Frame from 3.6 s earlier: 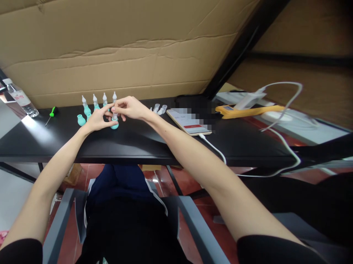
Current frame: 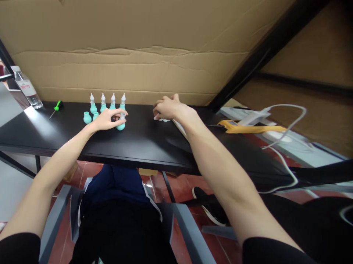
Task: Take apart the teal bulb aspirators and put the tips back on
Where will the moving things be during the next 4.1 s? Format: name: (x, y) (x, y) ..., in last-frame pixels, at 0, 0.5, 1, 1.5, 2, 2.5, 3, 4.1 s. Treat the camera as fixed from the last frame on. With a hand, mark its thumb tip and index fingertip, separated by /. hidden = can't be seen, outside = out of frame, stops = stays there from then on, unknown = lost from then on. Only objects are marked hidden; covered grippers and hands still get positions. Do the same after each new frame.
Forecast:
teal aspirator bulb: (121, 125) (122, 126) (123, 127) (124, 127) (123, 124) (128, 117) (129, 113) (131, 110)
white pointed aspirator tip: (146, 116) (127, 115) (129, 116) (130, 119) (124, 110) (117, 99) (115, 99) (134, 96)
clear plastic aspirator chamber: (122, 117) (124, 119) (126, 120) (125, 115) (125, 111) (124, 106) (123, 105) (134, 102)
left hand: (125, 122)/(127, 118) (125, 123)/(124, 122) (128, 124)/(123, 124) (128, 124)/(127, 123) (126, 122)/(121, 120) (123, 111)/(118, 102) (123, 109)/(115, 97) (110, 103)/(112, 102)
right hand: (150, 117)/(154, 119) (126, 114)/(124, 115) (131, 114)/(128, 118) (133, 116)/(132, 121) (119, 109)/(121, 112) (115, 110)/(114, 100) (117, 113)/(114, 104) (128, 109)/(128, 105)

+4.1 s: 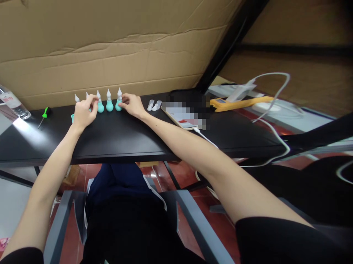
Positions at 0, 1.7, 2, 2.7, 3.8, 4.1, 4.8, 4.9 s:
teal aspirator bulb: hidden (97, 125) (97, 127) (96, 126) (102, 121) (107, 120) stops
clear plastic aspirator chamber: (152, 103) (152, 103) (152, 103) hidden hidden (134, 98) (107, 113) (107, 112)
left hand: (97, 103)/(99, 102) (105, 110)/(103, 114) (110, 111)/(107, 116) (109, 111)/(112, 121) (101, 125)/(115, 107) (109, 125)/(115, 104) (115, 118)/(118, 107) (115, 116)/(117, 107)
right hand: (118, 105)/(117, 101) (147, 99)/(147, 98) (136, 93)/(138, 93) (125, 101)/(125, 101) unknown

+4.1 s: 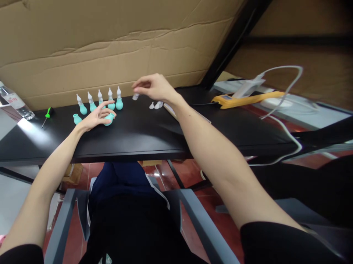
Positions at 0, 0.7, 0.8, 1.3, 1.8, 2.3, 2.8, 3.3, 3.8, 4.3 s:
white pointed aspirator tip: (152, 106) (152, 106) (152, 106) (152, 106) (152, 106) (152, 106) (152, 106) (152, 106) (152, 107) (126, 106)
clear plastic aspirator chamber: (136, 96) (109, 112) (108, 111) (110, 110) (109, 109) (110, 115) (112, 115) (111, 114) stops
left hand: (111, 124)/(117, 103) (117, 117)/(120, 106) (116, 115)/(119, 106) (113, 114)/(114, 98) unknown
right hand: (129, 93)/(130, 91) (109, 111)/(108, 111) (109, 113)/(107, 111) (110, 114)/(107, 110) (112, 111)/(108, 109) (112, 115)/(108, 118) (113, 117)/(109, 118) (114, 116)/(111, 114) (143, 105)/(150, 101) (123, 107)/(124, 104)

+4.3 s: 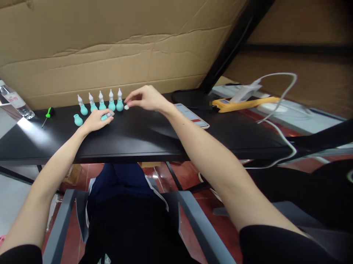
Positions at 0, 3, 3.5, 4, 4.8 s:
teal aspirator bulb: (104, 117) (106, 119) (107, 119) (107, 115) (109, 105)
white pointed aspirator tip: (127, 107) (114, 115) (115, 114) (121, 121) (116, 87)
clear plastic aspirator chamber: (110, 114) (110, 117) (111, 116) (117, 121) (113, 94)
left hand: (112, 118)/(113, 117) (114, 118)/(114, 115) (115, 117)/(113, 115) (119, 124)/(115, 124) (112, 115)/(106, 97)

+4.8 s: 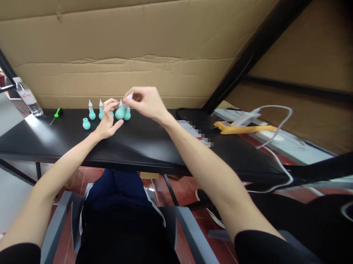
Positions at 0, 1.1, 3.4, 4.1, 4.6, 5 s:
teal aspirator bulb: (120, 112) (137, 113) stops
teal aspirator bulb: (86, 124) (86, 124) (87, 124) (134, 121) stops
white pointed aspirator tip: (130, 96) (139, 100) stops
white pointed aspirator tip: (163, 122) (163, 122) (163, 122) (161, 122) (153, 118) (141, 117)
clear plastic aspirator chamber: (126, 102) (137, 106) stops
left hand: (121, 121)/(117, 104) (107, 103)/(101, 92) (89, 126)/(87, 123) (132, 124)/(133, 122) (131, 123)/(131, 121) (135, 121)/(134, 120)
right hand: (121, 99)/(124, 101) (129, 100)/(134, 103) unknown

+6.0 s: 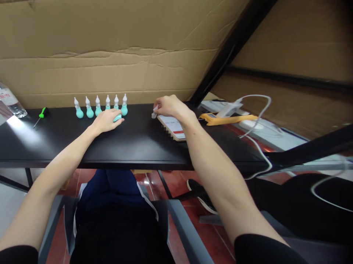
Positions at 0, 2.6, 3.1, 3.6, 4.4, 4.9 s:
teal aspirator bulb: (117, 117) (117, 115) (117, 115) (114, 110) (110, 109) (109, 106)
clear plastic aspirator chamber: (154, 114) hidden hidden hidden (116, 116) (116, 113)
left hand: (121, 119)/(120, 118) (128, 119)/(122, 117) (129, 119)/(122, 117) (127, 113)/(120, 112) (122, 117)/(114, 109) (121, 111)/(113, 107)

